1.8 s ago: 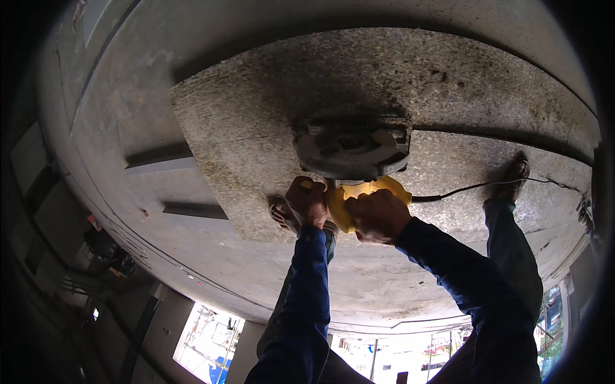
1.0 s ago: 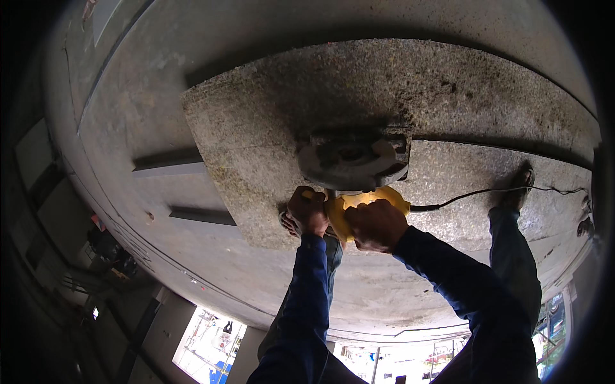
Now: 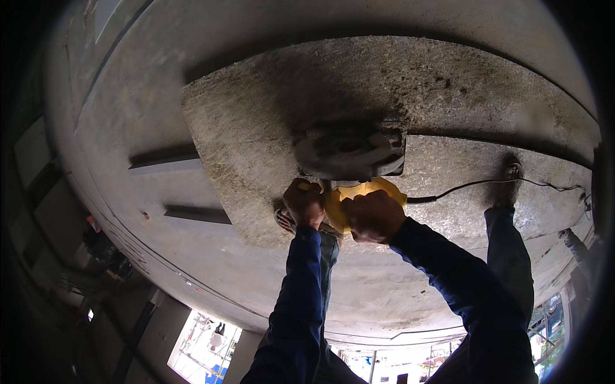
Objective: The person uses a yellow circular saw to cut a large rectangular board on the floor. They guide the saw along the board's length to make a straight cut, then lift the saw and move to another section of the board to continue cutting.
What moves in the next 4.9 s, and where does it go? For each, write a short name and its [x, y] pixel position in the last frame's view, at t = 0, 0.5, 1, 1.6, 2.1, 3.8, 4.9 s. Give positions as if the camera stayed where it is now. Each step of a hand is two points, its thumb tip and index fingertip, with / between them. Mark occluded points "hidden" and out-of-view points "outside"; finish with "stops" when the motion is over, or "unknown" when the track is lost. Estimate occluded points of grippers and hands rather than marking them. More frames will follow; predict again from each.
yellow circular saw: [353, 172] [352, 170] [330, 165] [335, 166] [332, 160] [325, 156] outside
left hand: [314, 187]/[313, 187] [313, 185]/[313, 185] [286, 186]/[286, 186] [297, 181]/[297, 181] [293, 177]/[293, 177] [288, 171]/[289, 172] outside
right hand: [351, 227]/[353, 214] [349, 223]/[352, 212] [324, 222]/[322, 212] [335, 216]/[335, 206] [330, 210]/[331, 200] [325, 211]/[325, 196] outside

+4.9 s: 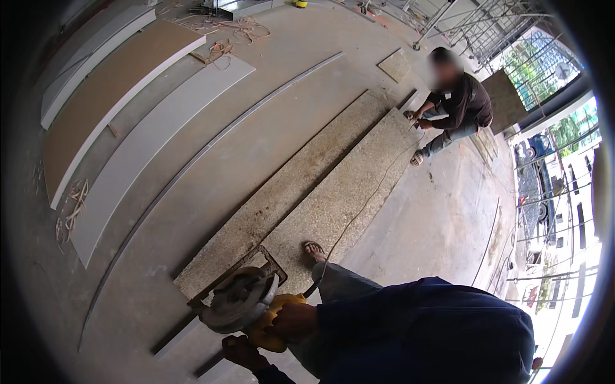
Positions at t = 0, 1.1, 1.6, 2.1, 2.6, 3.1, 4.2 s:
yellow circular saw: [248, 305] [268, 265] [263, 272] [262, 289] [255, 297] [235, 300] [231, 307]
left hand: [238, 338]/[236, 342] [246, 308]/[244, 310] [236, 309]/[235, 309] [248, 324]/[238, 324] [238, 335]/[234, 337] [224, 338]/[219, 334] [229, 340]/[226, 347]
right hand: [285, 336]/[270, 330] [314, 323]/[301, 309] [304, 333]/[291, 313] [316, 338]/[291, 321] [306, 346]/[285, 332] [285, 343]/[271, 333] [290, 352]/[268, 335]

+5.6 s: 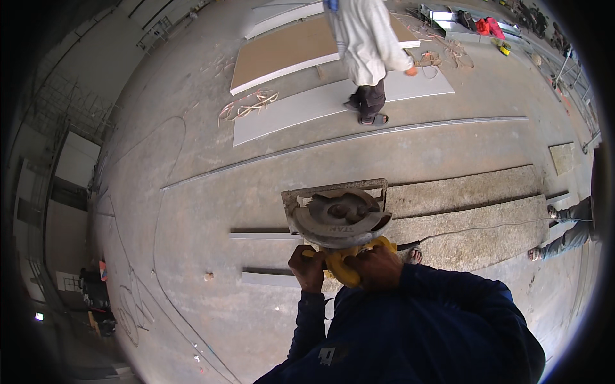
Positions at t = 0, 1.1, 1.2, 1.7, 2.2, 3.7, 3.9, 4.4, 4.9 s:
yellow circular saw: [338, 227] [332, 223] [328, 193] [349, 191] [363, 186] [340, 188] [338, 191] [341, 198] [341, 196]
left hand: [321, 253]/[315, 253] [314, 253]/[298, 246] [310, 224]/[292, 218] [328, 186]/[318, 182] [335, 197]/[329, 196] [310, 194]/[311, 195] [314, 202]/[310, 201] [318, 211]/[311, 214] [319, 212]/[312, 213]
right hand: [361, 277]/[350, 261] [358, 278]/[342, 262] [348, 263]/[333, 245] [343, 246]/[342, 222] [351, 247]/[354, 224] [328, 245]/[325, 218] [334, 248]/[331, 226] [345, 255]/[342, 236] [345, 256]/[343, 238]

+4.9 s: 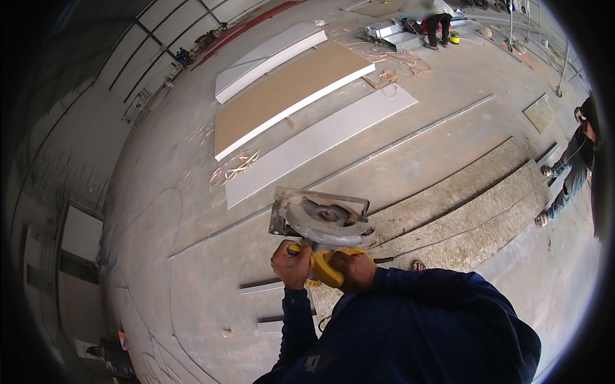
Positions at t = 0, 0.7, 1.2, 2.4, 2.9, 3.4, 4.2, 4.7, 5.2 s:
yellow circular saw: [320, 230] [319, 238] [311, 248] [305, 267] stops
left hand: [305, 248]/[299, 250] [300, 254]/[295, 256] [295, 254]/[292, 252] [304, 285]/[298, 286] [303, 286]/[297, 287] stops
right hand: [337, 281]/[331, 265] [332, 286]/[324, 270] [318, 288]/[313, 277] [335, 303]/[325, 289] [335, 301]/[324, 290] [331, 303]/[326, 291] [331, 304]/[324, 291] [333, 303]/[323, 290] [327, 305]/[319, 290]

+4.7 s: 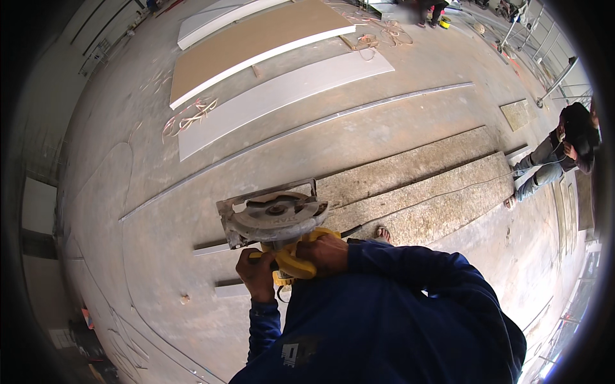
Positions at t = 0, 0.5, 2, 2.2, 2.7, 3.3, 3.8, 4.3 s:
yellow circular saw: [276, 227] [275, 226] [275, 231] [275, 231] [260, 221] [266, 213] stops
left hand: [271, 253]/[264, 254] [270, 253]/[263, 254] [270, 257]/[262, 258] [271, 257]/[264, 259] [251, 251]/[249, 254] [252, 244]/[249, 248] stops
right hand: [310, 271]/[298, 256] [305, 274]/[295, 256] [308, 275]/[297, 260] [308, 276]/[296, 262] [290, 262]/[282, 251] [286, 255]/[278, 245] [284, 257]/[274, 246] [287, 251]/[282, 242]

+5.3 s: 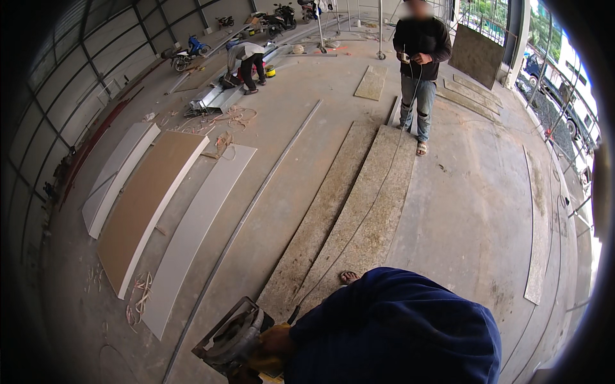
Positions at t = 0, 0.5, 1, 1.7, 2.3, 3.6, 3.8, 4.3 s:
right hand: [274, 359]/[263, 355] [273, 363]/[264, 359] [275, 365]/[265, 360] [275, 363]/[264, 359] [274, 363]/[263, 359] [275, 365]/[266, 360] [276, 366]/[266, 361] [293, 361]/[275, 357]

